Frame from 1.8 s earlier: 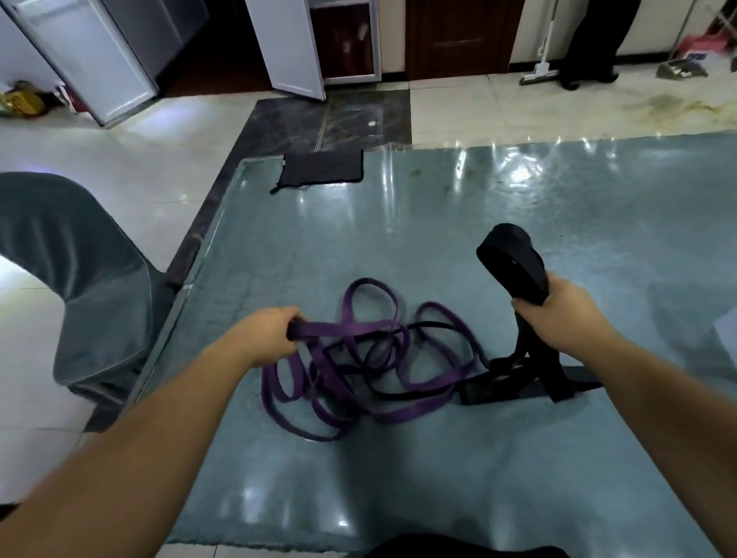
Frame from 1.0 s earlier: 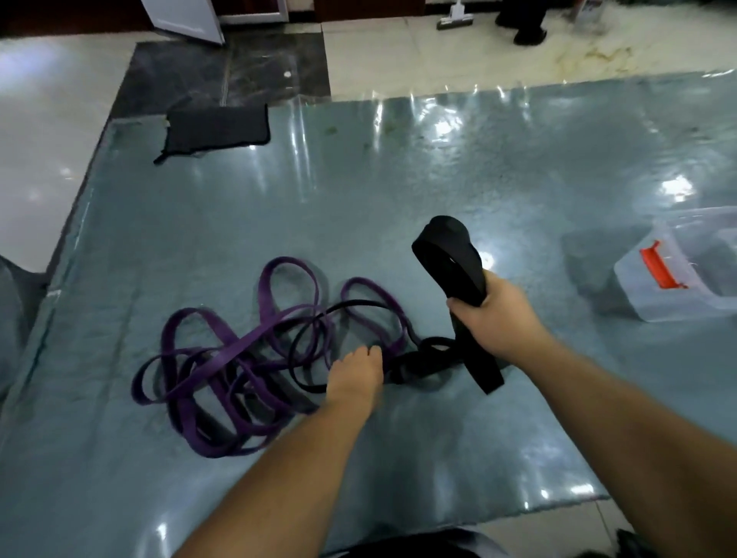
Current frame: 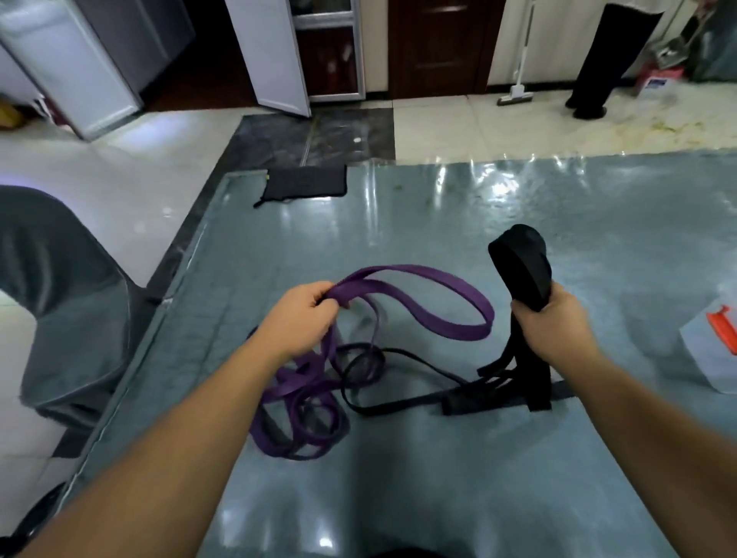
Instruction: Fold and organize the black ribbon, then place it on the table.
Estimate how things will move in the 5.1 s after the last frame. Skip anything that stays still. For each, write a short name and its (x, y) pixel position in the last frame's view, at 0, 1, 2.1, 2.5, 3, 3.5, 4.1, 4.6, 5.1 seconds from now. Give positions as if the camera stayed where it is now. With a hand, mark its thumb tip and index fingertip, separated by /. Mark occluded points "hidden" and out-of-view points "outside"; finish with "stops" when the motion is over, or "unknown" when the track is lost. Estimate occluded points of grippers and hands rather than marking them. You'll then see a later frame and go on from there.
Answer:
black ribbon bundle: (527, 334) (677, 207) outside hidden outside hidden hidden hidden outside
left hand: (331, 304)/(348, 310) (513, 285)/(509, 268) outside unknown
right hand: (518, 302)/(524, 297) (729, 87)/outside unknown

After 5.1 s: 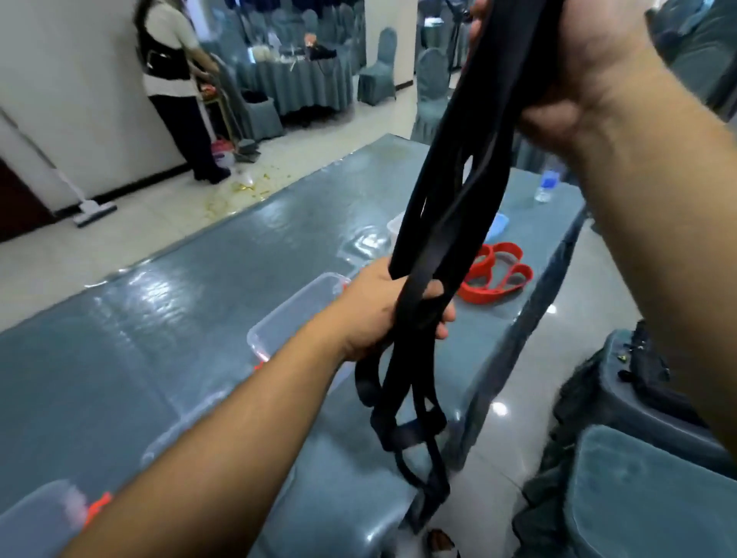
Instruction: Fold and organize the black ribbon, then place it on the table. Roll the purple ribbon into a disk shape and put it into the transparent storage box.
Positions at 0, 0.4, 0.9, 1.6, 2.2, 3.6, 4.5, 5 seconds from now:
black ribbon bundle: (450, 327) (414, 336) (388, 343) (381, 400) (364, 437) hidden hidden hidden

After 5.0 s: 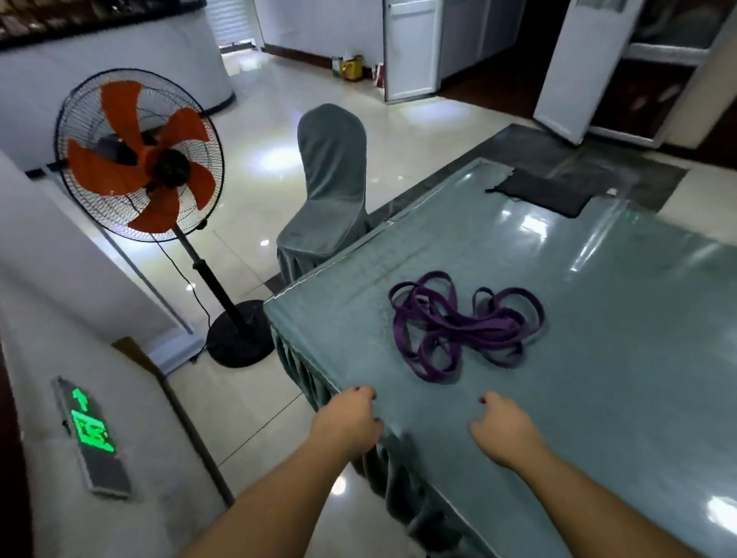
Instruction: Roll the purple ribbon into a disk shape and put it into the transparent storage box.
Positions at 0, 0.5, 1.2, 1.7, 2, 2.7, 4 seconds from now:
purple ribbon: (461, 327) (461, 327) (463, 314) (470, 315) (466, 270) (524, 206) outside
left hand: (379, 416)/(375, 393) (438, 372)/(432, 359) (473, 336)/(471, 315) (478, 315)/(470, 315) (492, 247)/(495, 251) (539, 111)/(561, 126) outside
right hand: (472, 422)/(483, 402) (509, 362)/(514, 351) (520, 403)/(537, 404) (493, 362)/(502, 366) (488, 284)/(498, 285) (555, 149)/(542, 140) outside

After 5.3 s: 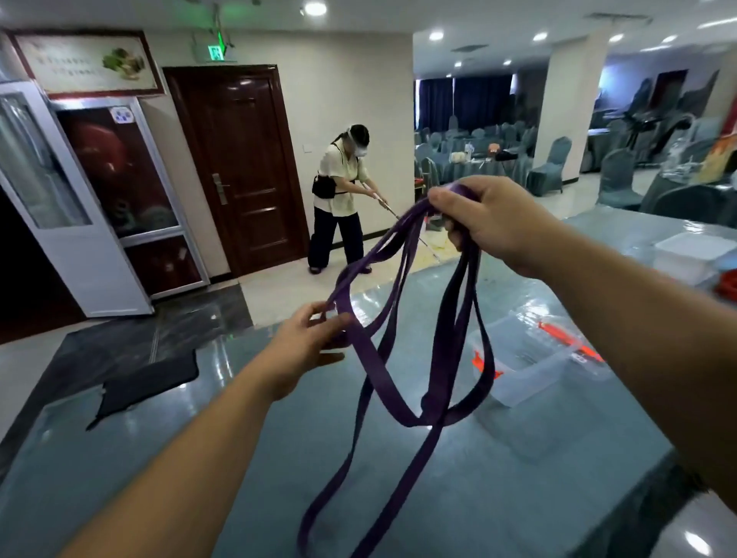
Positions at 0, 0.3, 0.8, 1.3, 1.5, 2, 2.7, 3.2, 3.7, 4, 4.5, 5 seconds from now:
purple ribbon: (420, 322) (507, 314) (613, 317) (578, 331) (566, 347) (558, 352) (555, 328) (553, 331) (602, 268) (639, 269) (614, 248) (607, 214)
second purple ribbon: hidden hidden hidden hidden hidden (625, 384) (604, 405) (602, 397) stops
left hand: (349, 316)/(343, 307) (466, 348)/(443, 315) (595, 451)/(591, 455) (527, 362)/(522, 363) (521, 362)/(520, 360) (536, 340)/(534, 340) (551, 333)/(559, 327) (543, 332)/(545, 321) (565, 284)/(565, 273) (600, 313)/(591, 300) (593, 256)/(586, 239) (606, 224)/(600, 209)
right hand: (428, 191)/(433, 217) (519, 144)/(514, 175) (682, 112)/(659, 140) (632, 247)/(627, 263) (614, 287)/(612, 299) (586, 344)/(602, 345) (580, 376)/(577, 377) (593, 319)/(592, 320) (641, 204)/(630, 207) (640, 198)/(644, 189) (628, 238)/(612, 237) (612, 214)/(607, 208)

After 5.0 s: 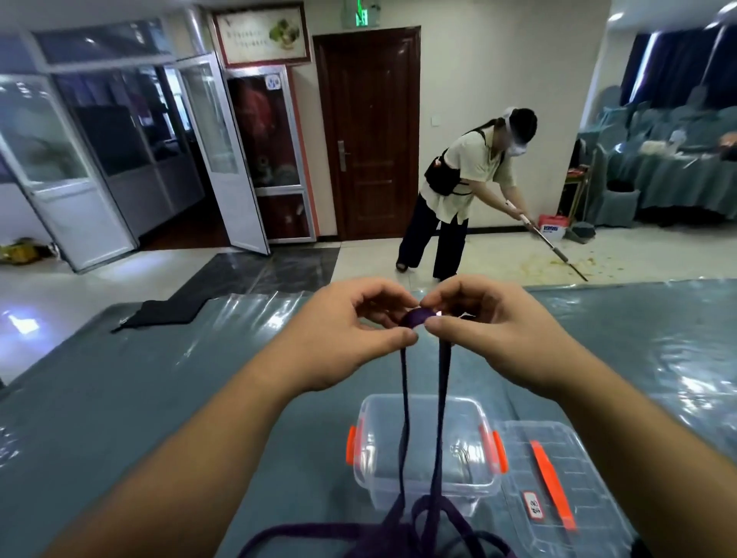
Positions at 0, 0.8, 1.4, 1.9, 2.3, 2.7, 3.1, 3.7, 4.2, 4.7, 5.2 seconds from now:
purple ribbon: (421, 322) (434, 258) (427, 233) (438, 208) (436, 226) (437, 217) (441, 211) (432, 196) (448, 213) (438, 196) (449, 212)
left hand: (411, 338)/(416, 308) (406, 252)/(440, 225) (410, 224)/(427, 208) (420, 218)/(423, 190) (424, 233)/(449, 187) (424, 221)/(429, 195) (434, 223)/(433, 205) (422, 201)/(420, 188) (432, 223)/(440, 196) (425, 210)/(425, 192) (438, 225)/(438, 199)
right hand: (425, 324)/(422, 311) (440, 243)/(423, 278) (436, 238)/(406, 244) (448, 200)/(421, 202) (440, 216)/(416, 223) (458, 217)/(432, 206) (449, 214)/(439, 191) (435, 214)/(439, 186) (455, 222)/(459, 203) (444, 211)/(450, 180) (445, 221)/(461, 196)

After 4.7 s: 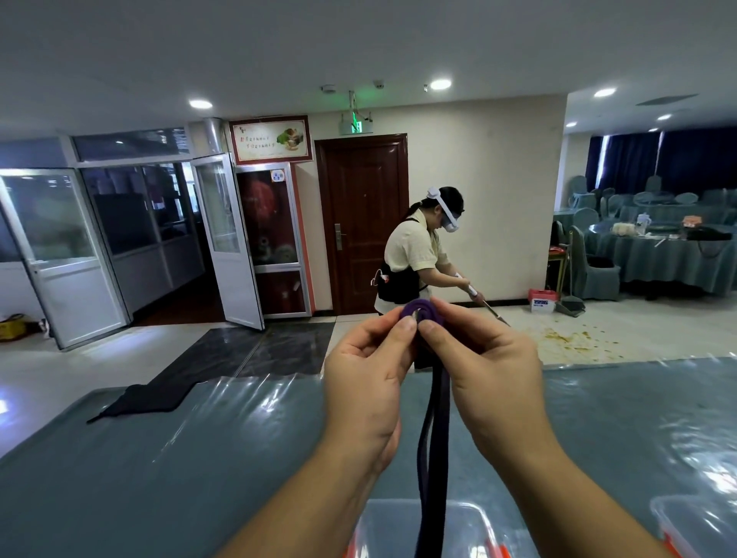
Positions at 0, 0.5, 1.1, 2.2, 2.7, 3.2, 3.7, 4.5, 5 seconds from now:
purple ribbon: (420, 314) (431, 331) (421, 323) (417, 330) (417, 350) (420, 353) (426, 350) (426, 331) (424, 332)
left hand: (410, 326)/(409, 310) (422, 342)/(421, 317) (418, 331)/(409, 320) (413, 338)/(422, 324) (417, 356)/(420, 341) (422, 353)/(426, 339) (422, 348)/(429, 332) (421, 338)/(424, 322) (414, 328)/(421, 322)
right hand: (427, 329)/(431, 300) (427, 341)/(440, 318) (428, 338)/(426, 308) (431, 342)/(432, 317) (427, 357)/(424, 333) (429, 365)/(419, 330) (436, 354)/(420, 337) (437, 337)/(425, 316) (438, 337)/(426, 323)

